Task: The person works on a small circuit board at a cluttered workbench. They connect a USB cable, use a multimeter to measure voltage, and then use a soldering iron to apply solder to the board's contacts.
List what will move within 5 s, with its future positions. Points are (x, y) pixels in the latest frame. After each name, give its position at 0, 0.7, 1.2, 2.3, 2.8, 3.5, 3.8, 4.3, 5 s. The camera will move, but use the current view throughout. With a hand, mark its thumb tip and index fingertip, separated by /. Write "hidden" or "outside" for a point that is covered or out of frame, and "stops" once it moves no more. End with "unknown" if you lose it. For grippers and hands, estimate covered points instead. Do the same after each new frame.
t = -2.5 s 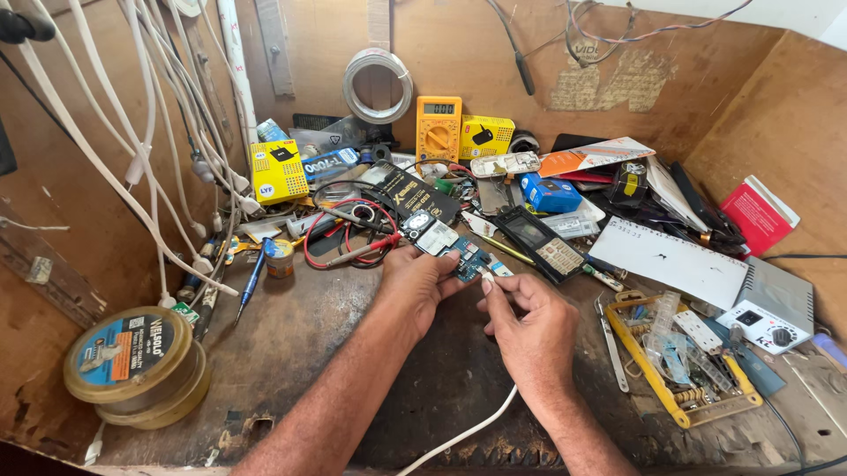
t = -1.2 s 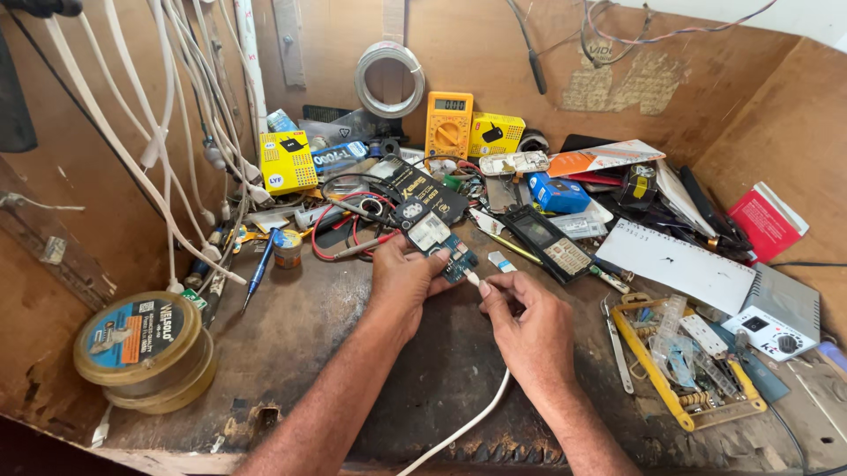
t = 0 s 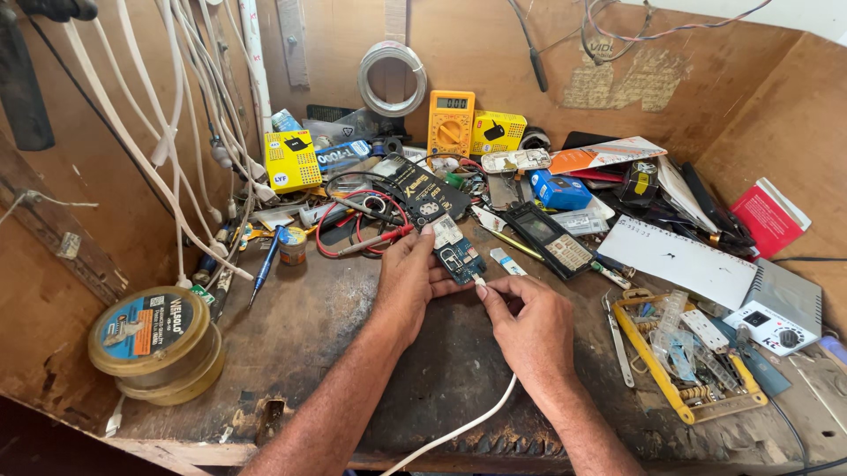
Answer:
small phone circuit board: (449, 243) (447, 243) (446, 244) (445, 240) (444, 241) (448, 240) (452, 265) stops
white USB cable: (500, 401) (501, 404) (497, 406) (495, 405) (493, 403) (498, 400) (473, 380) stops
red multimeter probe: (372, 242) (372, 242) (372, 242) (372, 242) (372, 242) (372, 242) (372, 242) (345, 203) (407, 214)
left hand: (425, 227)/(447, 237) (443, 247)/(451, 238) (441, 247)/(452, 245) (453, 256)/(449, 235) (452, 255)/(449, 233) (455, 257)/(453, 233) (450, 270)/(451, 274) (397, 237)/(387, 219) (396, 221)/(387, 227)
right hand: (483, 292)/(488, 292) (482, 291)/(490, 292) (479, 285)/(487, 295) (478, 288)/(483, 302) (478, 285)/(482, 295) (478, 290)/(482, 301) (499, 268)/(498, 285) (491, 275)/(494, 286) (487, 277)/(490, 292)

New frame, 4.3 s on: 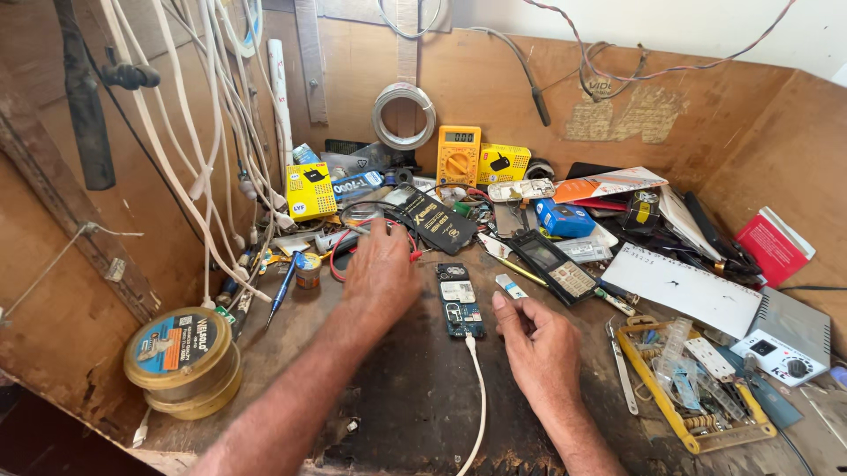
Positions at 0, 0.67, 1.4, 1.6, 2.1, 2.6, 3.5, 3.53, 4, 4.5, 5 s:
red multimeter probe: (360, 231) (418, 241) (473, 286) (486, 308) (492, 280) (510, 276) (509, 292) (508, 293) (507, 296) stops
black multimeter probe: hidden hidden (454, 252) (479, 268) (434, 264) (385, 260) (415, 280) stops
left hand: (408, 264)/(399, 246) (407, 248)/(399, 253) (461, 311)/(478, 281) (474, 324)/(495, 297) (440, 264)/(426, 237) (407, 298)/(405, 246) (420, 277)/(419, 276) (420, 278)/(419, 275) (426, 283)/(420, 281) stops
right hand: (498, 300)/(501, 311) (493, 303)/(498, 317) (504, 297)/(495, 295) (498, 300)/(487, 300) (496, 307)/(496, 292) (498, 299)/(497, 288) (485, 301)/(485, 299) stops

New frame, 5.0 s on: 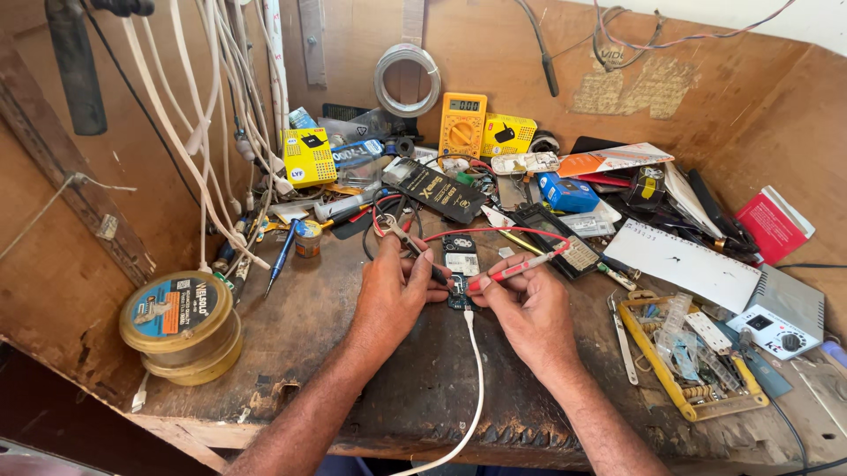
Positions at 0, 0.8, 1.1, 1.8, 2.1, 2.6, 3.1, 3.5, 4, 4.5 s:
red multimeter probe: (512, 271) (511, 272) (512, 274) (510, 274) (510, 275) (511, 275) (512, 276) (512, 276) (462, 244) (389, 193)
black multimeter probe: (418, 253) (415, 253) (416, 255) (415, 256) (415, 257) (418, 256) (419, 257) (419, 257) (447, 242) (375, 179)
left hand: (428, 254)/(424, 251) (426, 258)/(422, 254) (426, 259)/(423, 256) (425, 259)/(422, 255) (426, 259)/(423, 254) (426, 260)/(422, 259) (426, 258)/(421, 258) (427, 260)/(423, 258) (478, 266)/(465, 253) (396, 190)/(367, 182)
right hand: (489, 280)/(492, 275) (484, 284)/(485, 279) (483, 284)/(485, 281) (483, 286)/(484, 280) (483, 287)/(486, 282) (484, 286)/(485, 282) (484, 286)/(487, 281) (484, 287)/(487, 282) (478, 288)/(475, 270) (485, 280)/(483, 275)

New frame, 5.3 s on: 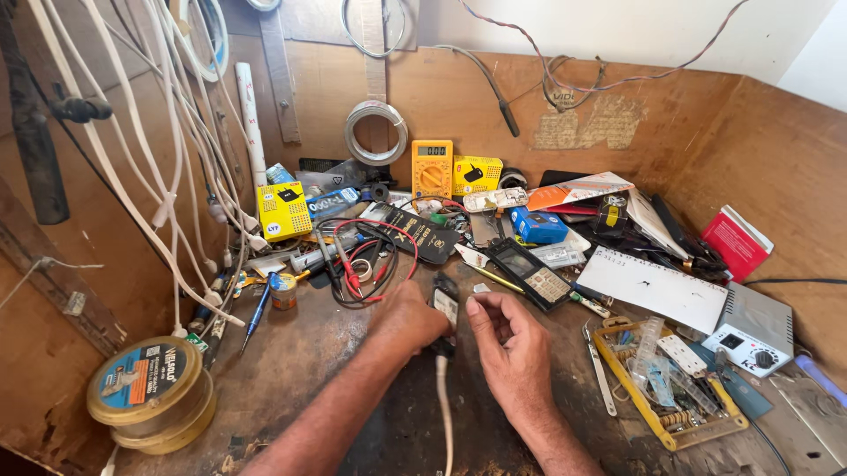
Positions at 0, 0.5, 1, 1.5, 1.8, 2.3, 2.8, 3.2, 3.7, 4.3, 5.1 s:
small phone circuit board: (445, 312) (417, 296) (403, 279) (396, 206) (407, 299) (373, 305) (406, 306) (403, 312) (402, 315) (455, 287) (457, 292)
white USB cable: (447, 415) (447, 415) (454, 421) (455, 421) (433, 405) (340, 403) (322, 391) (335, 376) (339, 379) (337, 342) (337, 342)
left hand: (449, 329)/(424, 316) (418, 303)/(419, 296) (408, 283)/(408, 278) (402, 214)/(405, 204) (416, 307)/(424, 292) (392, 312)/(394, 301) (342, 277)/(360, 256) (321, 256)/(303, 219) (352, 273)/(327, 263) (436, 306)/(439, 291) (416, 297)/(421, 290)
right hand: (472, 306)/(475, 302) (473, 306)/(471, 312) (427, 320)/(424, 348) (443, 314)/(437, 343) (461, 278)/(452, 295) (438, 265)/(404, 287) (424, 283)/(425, 290) (419, 291)/(416, 292) (419, 294)/(417, 293) (468, 279)/(477, 278) (469, 283)/(481, 279)

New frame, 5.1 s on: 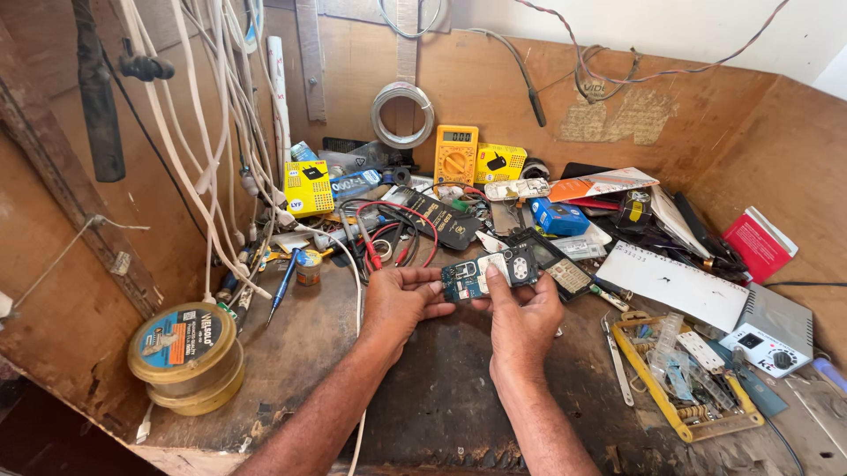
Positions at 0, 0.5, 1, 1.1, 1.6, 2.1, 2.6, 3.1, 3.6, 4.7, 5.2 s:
right hand: (494, 269)/(506, 265) (494, 270)/(505, 266) (498, 275)/(522, 266) (498, 276)/(529, 265) (498, 278)/(532, 262) stops

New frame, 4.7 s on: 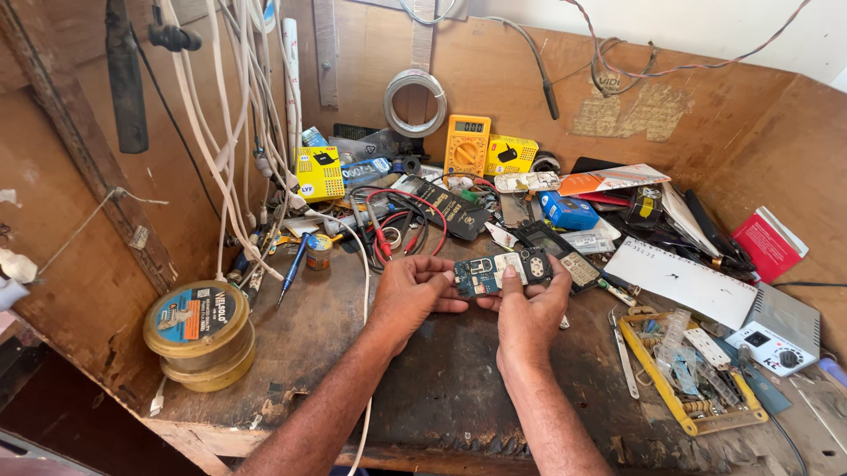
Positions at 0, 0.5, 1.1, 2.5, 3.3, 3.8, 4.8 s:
small phone circuit board: (502, 272) (501, 273) (480, 290) (478, 296) (493, 283) stops
red multimeter probe: (380, 235) (380, 235) (372, 212) (400, 214) (514, 228) (518, 235) (522, 247)
black multimeter probe: (361, 229) (361, 229) (357, 212) (382, 223) (507, 224) (511, 235) (516, 240)
left hand: (448, 272)/(454, 267) (447, 273)/(456, 269) (377, 212)/(379, 202) (393, 184)/(378, 175) (446, 187)/(450, 184) (475, 158)/(474, 157) (469, 154)/(466, 153)
right hand: (512, 268)/(542, 254) (512, 268)/(543, 252) (491, 268)/(521, 251) (474, 269)/(489, 255) (516, 243)/(512, 248) (520, 249)/(518, 257) (519, 250)/(518, 261)

